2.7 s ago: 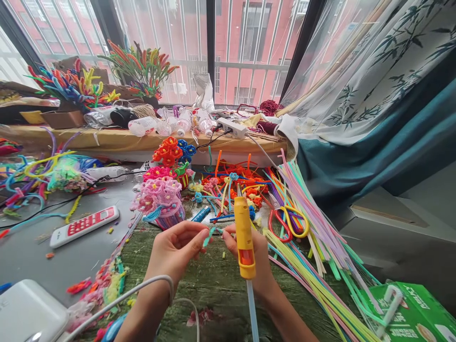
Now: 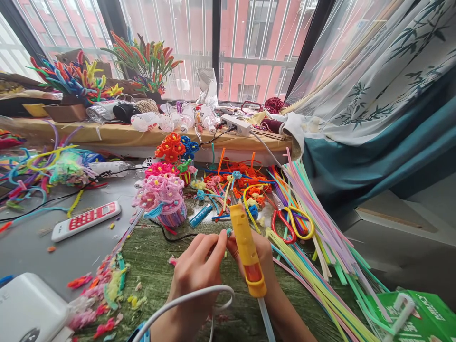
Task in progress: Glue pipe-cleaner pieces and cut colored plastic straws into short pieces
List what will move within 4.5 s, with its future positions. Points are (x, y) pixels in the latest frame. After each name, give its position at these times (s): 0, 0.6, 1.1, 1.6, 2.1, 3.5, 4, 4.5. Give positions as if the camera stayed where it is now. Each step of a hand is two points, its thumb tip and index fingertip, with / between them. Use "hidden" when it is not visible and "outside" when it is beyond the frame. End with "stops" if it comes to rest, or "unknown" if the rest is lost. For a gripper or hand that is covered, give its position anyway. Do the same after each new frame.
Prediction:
yellow hot glue gun: (247, 249) (255, 232) (265, 223) (264, 221) (255, 224) (227, 240) stops
small teal pipe-cleaner piece: (229, 233) (224, 231) (228, 234) (228, 232) (223, 229) (215, 226) (217, 228) (219, 230)
left hand: (215, 248)/(230, 240) (221, 238)/(225, 235) (226, 240)/(228, 240) (227, 241)/(227, 240) (219, 234)/(221, 239) (207, 237)/(213, 235) (209, 238)/(215, 238) (211, 241)/(216, 241)
right hand: (227, 243)/(236, 262) (230, 234)/(232, 242) (230, 239)/(229, 233) (230, 237)/(232, 232) (226, 238)/(228, 231) (224, 257)/(237, 263) (223, 255)/(240, 263) (224, 250)/(240, 260)

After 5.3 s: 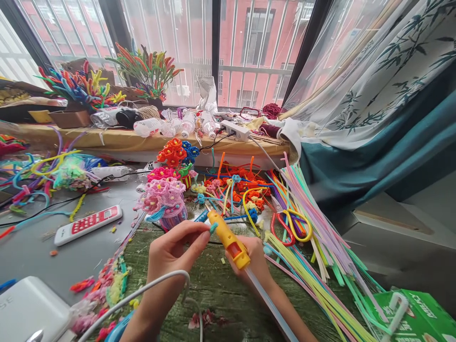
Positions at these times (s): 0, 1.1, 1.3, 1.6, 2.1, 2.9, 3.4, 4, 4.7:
yellow hot glue gun: (229, 239) (227, 243) (226, 242) (226, 242) (226, 242) (222, 243) (223, 242) (220, 248) (223, 242)
small teal pipe-cleaner piece: (213, 228) (218, 235) (219, 234) (209, 229) (216, 228) (215, 233) (220, 236) (210, 226) (214, 234)
left hand: (208, 237)/(212, 234) (210, 239)/(217, 242) (211, 240)/(217, 243) (206, 232)/(205, 230) (207, 232)/(213, 235) (207, 238)/(214, 239) (213, 240)/(216, 242) (205, 232)/(207, 230) (211, 237)/(210, 237)
right hand: (227, 253)/(241, 263) (227, 251)/(241, 259) (227, 249)/(240, 259) (226, 247)/(239, 260) (231, 246)/(238, 257) (240, 246)/(241, 254) (242, 241)/(241, 252) (243, 243)/(241, 252) (245, 238)/(244, 249)

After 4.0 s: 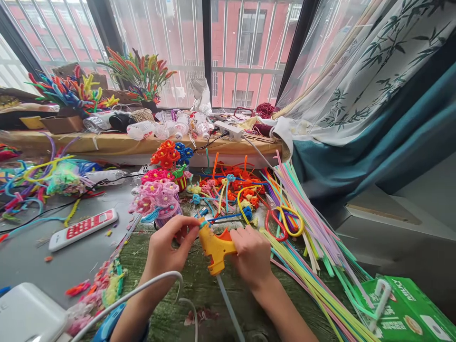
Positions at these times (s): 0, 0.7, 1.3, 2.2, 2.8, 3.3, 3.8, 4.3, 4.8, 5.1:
yellow hot glue gun: (214, 247) (217, 240) (218, 240) (219, 239) (219, 239) (218, 239) (216, 242) (215, 243) stops
small teal pipe-cleaner piece: (202, 225) (207, 233) (210, 235) (210, 230) (213, 237) (211, 236) (210, 236) stops
left hand: (197, 231)/(200, 229) (203, 236)/(203, 236) (208, 237)/(207, 237) (202, 236)/(206, 238) (205, 241)/(205, 246) (204, 240)/(208, 243) (203, 241)/(206, 244) (204, 240)/(205, 244) (201, 238)/(204, 244) (202, 236)/(204, 243)

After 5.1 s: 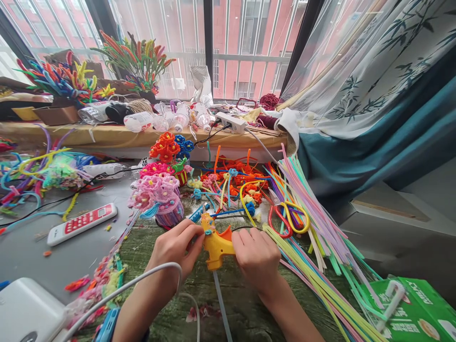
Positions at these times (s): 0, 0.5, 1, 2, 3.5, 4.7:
small teal pipe-cleaner piece: (208, 233) (206, 231) (203, 230) (193, 222) (194, 220) (196, 223)
left hand: (203, 233)/(205, 240) (200, 232)/(202, 238) (198, 231)/(199, 238) (188, 225)/(192, 229) (189, 224)/(189, 230) (190, 229)/(190, 233)

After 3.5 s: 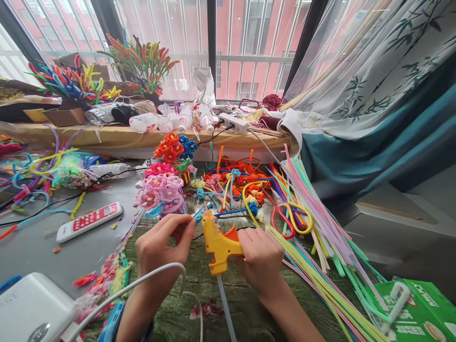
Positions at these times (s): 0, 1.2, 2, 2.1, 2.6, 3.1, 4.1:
yellow hot glue gun: (217, 244) (220, 241) (222, 240) (221, 240) (225, 240) (225, 240) (219, 245)
small teal pipe-cleaner piece: (198, 219) (200, 222) (211, 231) (210, 230) (200, 222) (214, 235) (208, 230)
left hand: (193, 223)/(193, 229) (195, 227)/(194, 232) (204, 237)/(209, 242) (203, 236)/(208, 240) (194, 228)/(196, 233) (206, 240)/(210, 246) (202, 235)/(207, 240)
right hand: (241, 239)/(242, 252) (237, 237)/(243, 251) (237, 238)/(244, 251) (235, 242)/(244, 253) (249, 242)/(246, 253) (244, 236)/(247, 253) (231, 249)/(244, 255)

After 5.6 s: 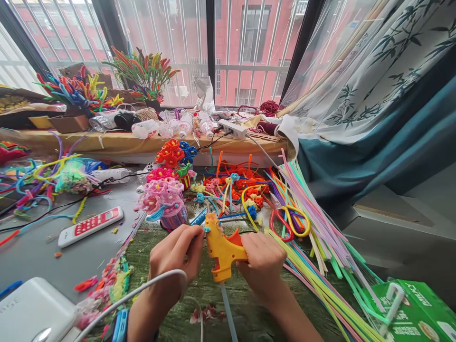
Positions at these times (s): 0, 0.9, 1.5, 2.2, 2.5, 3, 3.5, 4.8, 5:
yellow hot glue gun: (222, 248) (246, 229) (264, 222) (264, 221) (266, 223) (251, 237) (246, 245) stops
small teal pipe-cleaner piece: (207, 230) (208, 230) (221, 239) (221, 243) (220, 243) (222, 240) (220, 240) (221, 232) (222, 233)
left hand: (200, 235)/(204, 238) (211, 229)/(208, 239) (222, 237)/(220, 248) (224, 239)/(221, 252) (223, 238)/(222, 251) (227, 240)/(217, 247) (225, 242)/(217, 247) (217, 240)/(219, 239) (218, 244)/(222, 242)
right hand: (245, 244)/(246, 260) (225, 238)/(234, 253) (226, 240)/(223, 238) (226, 243)/(225, 241) (227, 245)/(226, 243) (222, 242)/(226, 244) (225, 246)/(228, 252) (229, 239)/(236, 253) (228, 239)/(234, 255)

